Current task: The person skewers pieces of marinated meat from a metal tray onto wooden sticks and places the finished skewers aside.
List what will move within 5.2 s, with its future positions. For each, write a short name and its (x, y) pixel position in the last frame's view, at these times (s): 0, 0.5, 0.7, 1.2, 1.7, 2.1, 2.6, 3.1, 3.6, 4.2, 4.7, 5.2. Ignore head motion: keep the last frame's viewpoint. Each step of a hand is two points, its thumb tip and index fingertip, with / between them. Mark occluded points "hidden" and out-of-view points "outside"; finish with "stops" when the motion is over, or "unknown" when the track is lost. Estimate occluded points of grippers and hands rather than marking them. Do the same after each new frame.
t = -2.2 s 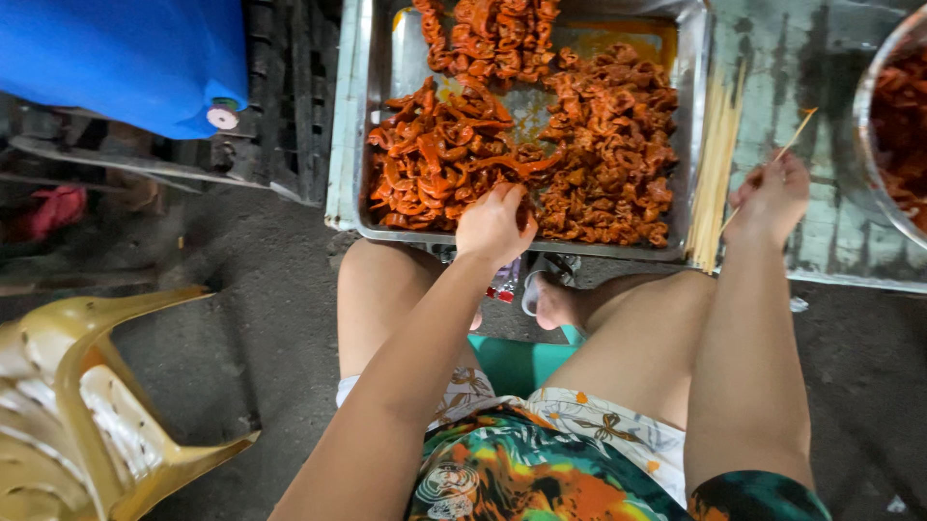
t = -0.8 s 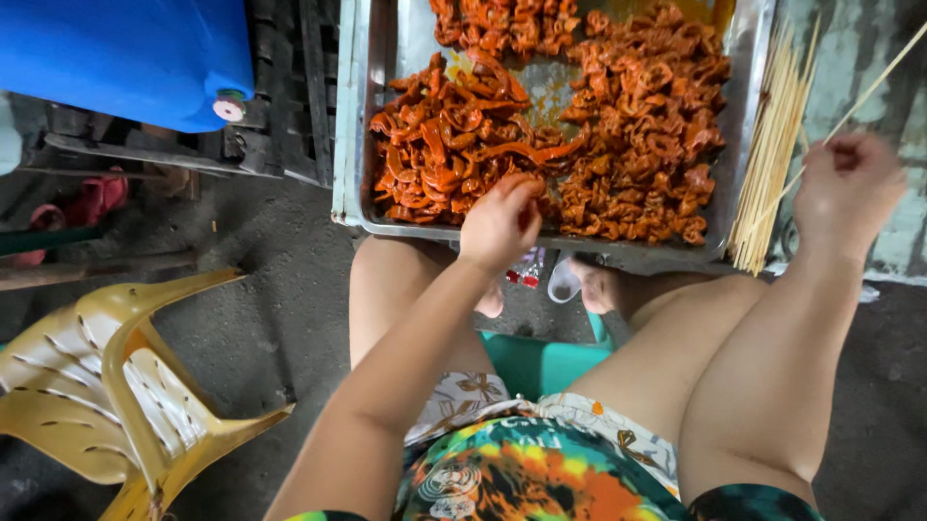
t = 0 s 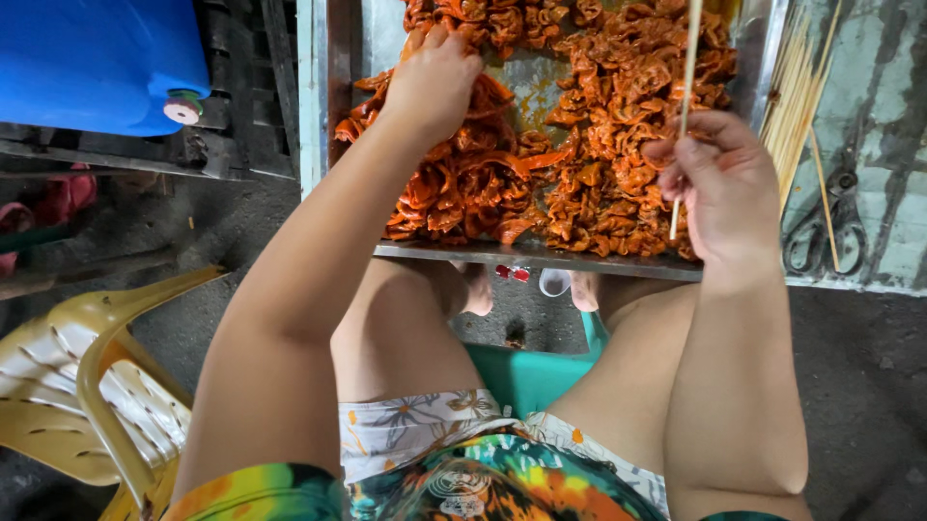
wooden skewer: (687, 101) (807, 123) (798, 103) (800, 104) (613, 203) (567, 221) (568, 225) (575, 226) (674, 190) (656, 176) (630, 190) (622, 197)
marinated meat strip: hidden hidden (456, 80) (458, 105) (473, 123) (477, 126) (476, 120) (517, 138) (634, 102) (574, 81) (561, 134) (548, 149)
curly marinated intestine piece: hidden hidden hidden hidden hidden hidden hidden hidden (548, 107) (530, 105) (519, 115) (517, 106)
left hand: (457, 84)/(464, 71) (453, 100)/(448, 82) (456, 89)/(452, 78) (451, 93)/(468, 79) (469, 122)/(477, 109) (474, 133)/(475, 120) (473, 136)/(472, 121) (507, 156)/(513, 141) (541, 127)/(549, 105) (526, 106)/(536, 87) (502, 107)/(513, 93) (494, 111)/(508, 97)
right hand: (679, 136)/(675, 122) (751, 184)/(759, 180) (750, 182)/(749, 187) (757, 172)/(752, 182) (640, 234)/(625, 198) (579, 237)/(559, 204) (573, 236)/(555, 206) (575, 232)/(558, 198) (672, 194)/(666, 158) (665, 192)/(654, 163) (641, 202)/(627, 173) (634, 209)/(618, 180)

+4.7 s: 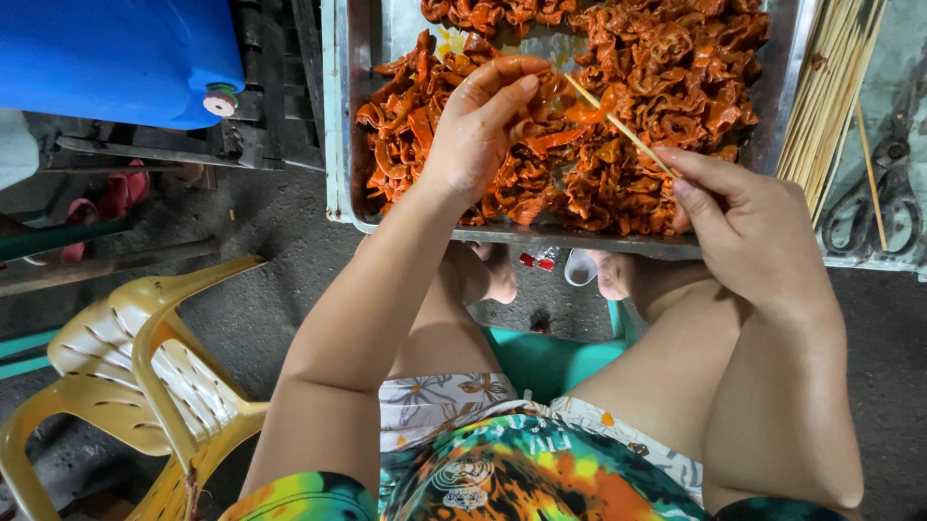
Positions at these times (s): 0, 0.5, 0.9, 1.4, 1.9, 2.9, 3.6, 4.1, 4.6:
wooden skewer: (666, 171) (657, 178) (655, 181) (637, 179) (626, 173) (627, 159) (618, 166) (597, 160) (580, 144)
marinated meat strip: (591, 110) (576, 126) (575, 129) (566, 135) (566, 134) (583, 99) hidden hidden hidden
curly marinated intestine piece: (547, 90) (545, 81) (543, 82) (552, 88) (564, 96) (556, 75) (559, 99) (564, 85) (569, 114)
left hand: (528, 82)/(541, 67) (519, 87)/(535, 71) (525, 83)/(528, 56) (532, 85)/(543, 71) (546, 108)/(563, 77) (515, 61)/(522, 44) (533, 111)/(566, 54) (532, 79)/(555, 49) (562, 109)/(591, 104)
right hand: (677, 184)/(664, 152) (669, 192)/(653, 160) (664, 195)/(648, 161) (643, 191)/(631, 159) (634, 191)/(621, 158) (642, 185)/(633, 151) (637, 190)/(627, 161) (611, 185)/(595, 157) (598, 180)/(597, 182)

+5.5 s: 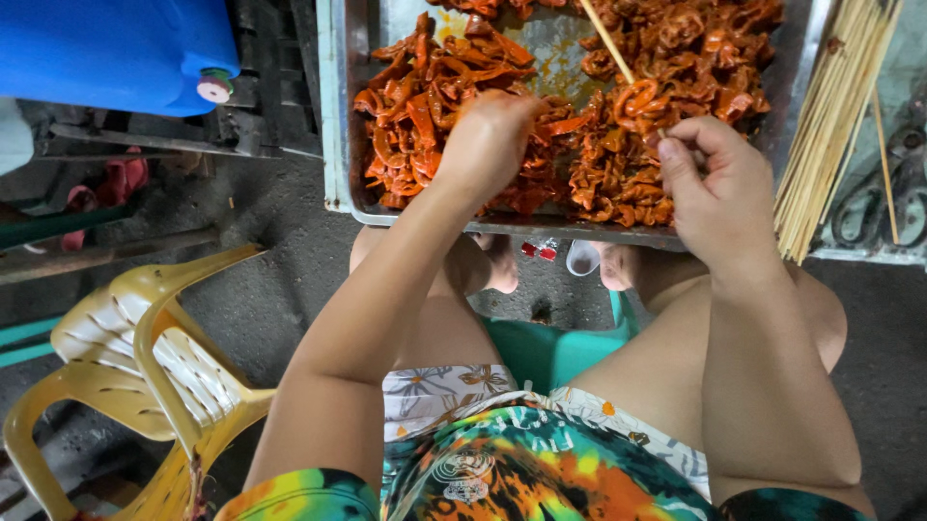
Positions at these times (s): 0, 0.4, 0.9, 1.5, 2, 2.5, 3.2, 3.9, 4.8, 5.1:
wooden skewer: (643, 101) (627, 102) (608, 148) (605, 150) (605, 148) (678, 115) (740, 96) (663, 138) (651, 145) (653, 138)
marinated meat strip: (647, 122) (640, 125) (625, 164) (622, 164) (624, 162) (692, 135) (755, 124) (686, 156) (672, 161) (673, 156)
curly marinated intestine piece: (637, 103) (629, 112) (611, 151) (606, 151) (610, 149) (676, 121) (744, 104) (670, 145) (658, 148) (657, 142)
marinated meat strip: (533, 107) (524, 93) (498, 78) (516, 71) (518, 69) (612, 48) (671, 28) (593, 90) (586, 93) (587, 81)
curly marinated intestine piece: hidden hidden hidden hidden hidden hidden (580, 74) (549, 55) (564, 76) (554, 69)
left hand: (523, 127)/(534, 119) (516, 110)/(522, 99) (496, 86)/(525, 77) (513, 99)/(531, 56) (506, 86)/(522, 45) (555, 99)/(545, 36) (575, 80)/(576, 58) (537, 61)/(549, 43) (562, 85)/(570, 58) (537, 64)/(533, 31)
right hand: (663, 147)/(660, 152) (658, 152)/(658, 151) (650, 181)/(649, 163) (642, 183)/(644, 165) (646, 181)/(647, 163) (717, 161)/(707, 151) (773, 146)/(768, 139) (710, 180)/(707, 164) (695, 182)/(694, 166) (692, 177)/(689, 161)

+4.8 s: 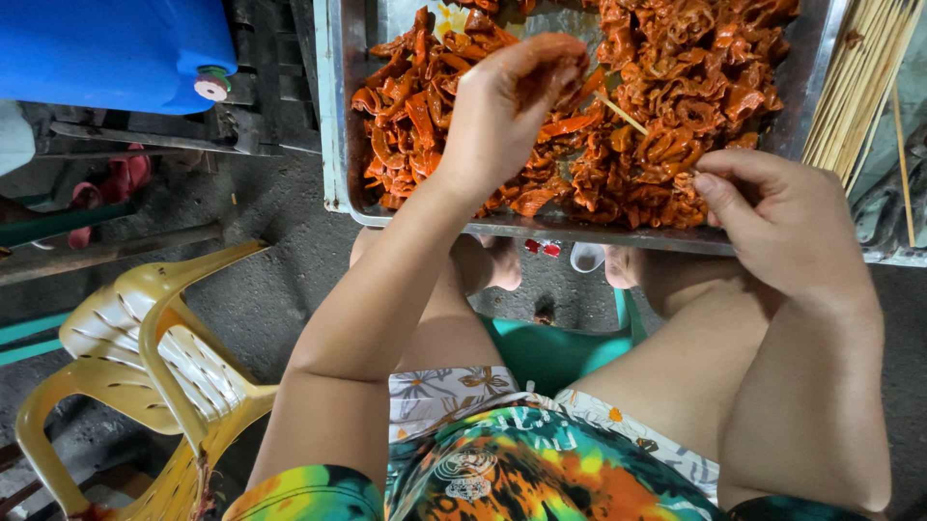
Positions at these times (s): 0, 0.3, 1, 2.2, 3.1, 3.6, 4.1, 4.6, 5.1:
wooden skewer: (655, 140) (657, 133) (644, 135) (635, 126) (627, 140) (614, 133) (607, 126) (639, 100) (628, 115)
marinated meat strip: (676, 158) (677, 152) (665, 155) (654, 147) (649, 159) (636, 152) (631, 150) (663, 131) (651, 138)
curly marinated intestine piece: (662, 143) (661, 138) (650, 141) (640, 135) (634, 146) (623, 140) (618, 136) (651, 117) (638, 124)
marinated meat strip: (588, 87) (589, 74) (581, 76) (583, 72) hidden hidden (602, 116) (639, 104) (625, 115)
curly marinated intestine piece: (565, 69) (554, 62) (561, 59) (550, 47) (553, 85) (579, 111) (588, 103) (621, 86) (607, 98)
marinated meat strip: hidden hidden hidden hidden hidden hidden hidden (453, 113) (476, 87)
left hand: (562, 78)/(570, 50) (535, 57)/(532, 23) (548, 52)/(562, 43) (514, 36)/(506, 20) (525, 86)/(549, 26) (558, 111)/(552, 21) (600, 114)/(617, 97) (453, 123)/(454, 107) (467, 91)/(471, 80)
right hand: (701, 180)/(699, 163) (697, 175)/(694, 158) (685, 178)/(682, 164) (672, 175)/(669, 161) (675, 177)/(673, 160) (658, 174)/(657, 158) (657, 173)/(649, 168) (685, 160)/(679, 149) (670, 162)/(663, 155)

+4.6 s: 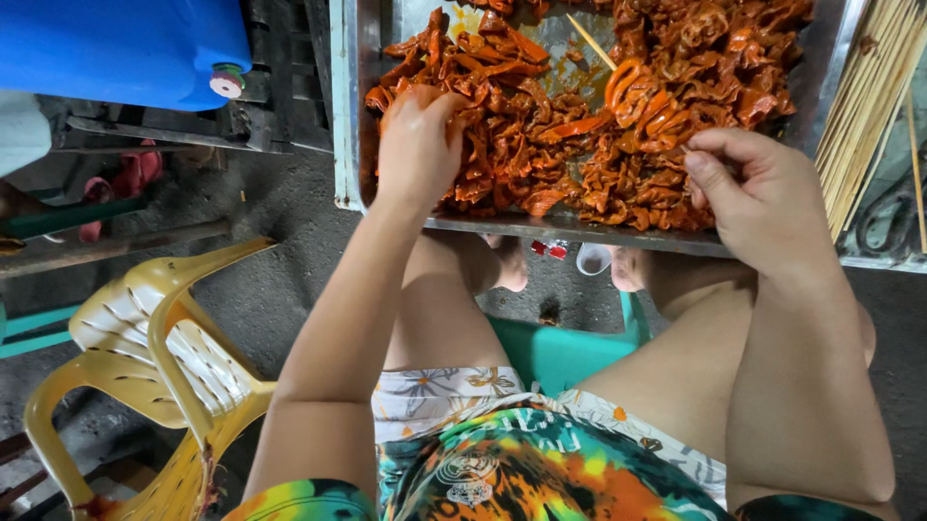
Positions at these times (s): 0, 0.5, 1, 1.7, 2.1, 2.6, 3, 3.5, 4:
wooden skewer: (647, 101) (636, 116) (598, 147) (734, 82) (779, 78) (762, 76) (758, 74) (759, 63) (738, 79)
marinated meat strip: (671, 133) (658, 140) (627, 163) (758, 114) (797, 110) (780, 109) (780, 108) (778, 97) (761, 111)
curly marinated intestine piece: (659, 119) (646, 125) (613, 154) (746, 96) (787, 94) (772, 92) (770, 91) (769, 80) (750, 96)
marinated meat strip: (647, 106) (633, 116) (597, 146) (734, 80) (778, 75) (761, 75) (760, 74) (760, 63) (738, 80)
curly marinated intestine piece: (630, 87) (616, 99) (575, 135) (717, 59) (764, 52) (745, 49) (743, 49) (742, 40) (720, 53)
marinated meat strip: (461, 110) (485, 84) (499, 84) (685, 21) (692, 19) (702, 16) (694, 16) (684, 17) (673, 17)
curly marinated intestine piece: hidden hidden hidden hidden (625, 33) (620, 68) (615, 65) (614, 60) (569, 51)
left hand: (461, 120)/(462, 103) (476, 87)/(480, 77) (507, 97)/(499, 77) (583, 93)/(608, 40) (614, 64)/(621, 55) (619, 119)/(605, 85) (561, 77)/(573, 65) (591, 109)/(612, 87) (580, 54)/(568, 52)
right hand: (692, 162)/(686, 151) (677, 164)/(670, 157) (649, 185)/(647, 165) (778, 142)/(769, 135) (816, 139)/(812, 132) (798, 131)/(791, 124) (796, 133)/(790, 125) (790, 129)/(784, 122) (780, 145)/(775, 140)

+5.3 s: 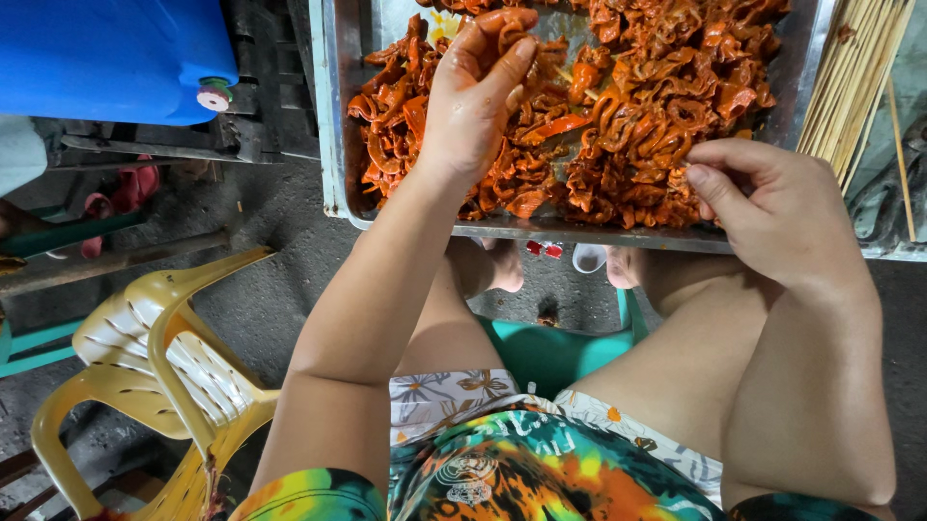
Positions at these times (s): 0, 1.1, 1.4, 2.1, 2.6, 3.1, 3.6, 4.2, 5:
wooden skewer: (637, 124) (634, 120) (633, 119) (630, 109) (637, 104) (640, 106) (633, 115) (628, 116) (623, 96)
marinated meat strip: (668, 151) (661, 146) (661, 145) (659, 139) (665, 133) (668, 133) (661, 141) (655, 141) (652, 130)
curly marinated intestine piece: (653, 137) (648, 133) (648, 132) (645, 125) (652, 119) (655, 120) (647, 128) (641, 129) (640, 115)
marinated meat strip: (637, 126) (636, 120) (634, 119) (636, 112) (643, 108) (643, 109) (636, 117) (629, 117) (628, 100)
curly marinated intestine piece: (616, 111) (612, 102) (611, 102) (614, 89) (620, 83) (620, 87) (613, 100) (611, 102) (608, 76)
marinated meat strip: (585, 75) (582, 69) (581, 67) (588, 55) (592, 47) (588, 53) (588, 74) (589, 81) (591, 58)
curly marinated intestine piece: (530, 46) (544, 53) (552, 53) (564, 46) (569, 36) (567, 41) (566, 64) (572, 67) (575, 40)
marinated meat strip: hidden hidden hidden (523, 79) (515, 12) (514, 16) (546, 35) (553, 44) (552, 26)
left hand: (525, 47)/(528, 20) (522, 37)/(525, 21) (528, 43)/(533, 28) (521, 55)/(537, 46) (530, 36)/(524, 23) (514, 35)/(521, 18) (525, 75)/(557, 23) (530, 82)/(558, 3) (615, 86)/(582, 15)
right hand: (694, 173)/(692, 154) (688, 168)/(684, 151) (685, 169)/(679, 152) (687, 164)/(681, 149) (687, 164)/(683, 150) (691, 159)/(688, 145) (690, 165)/(687, 146) (678, 164)/(673, 148) (672, 161)/(668, 161)

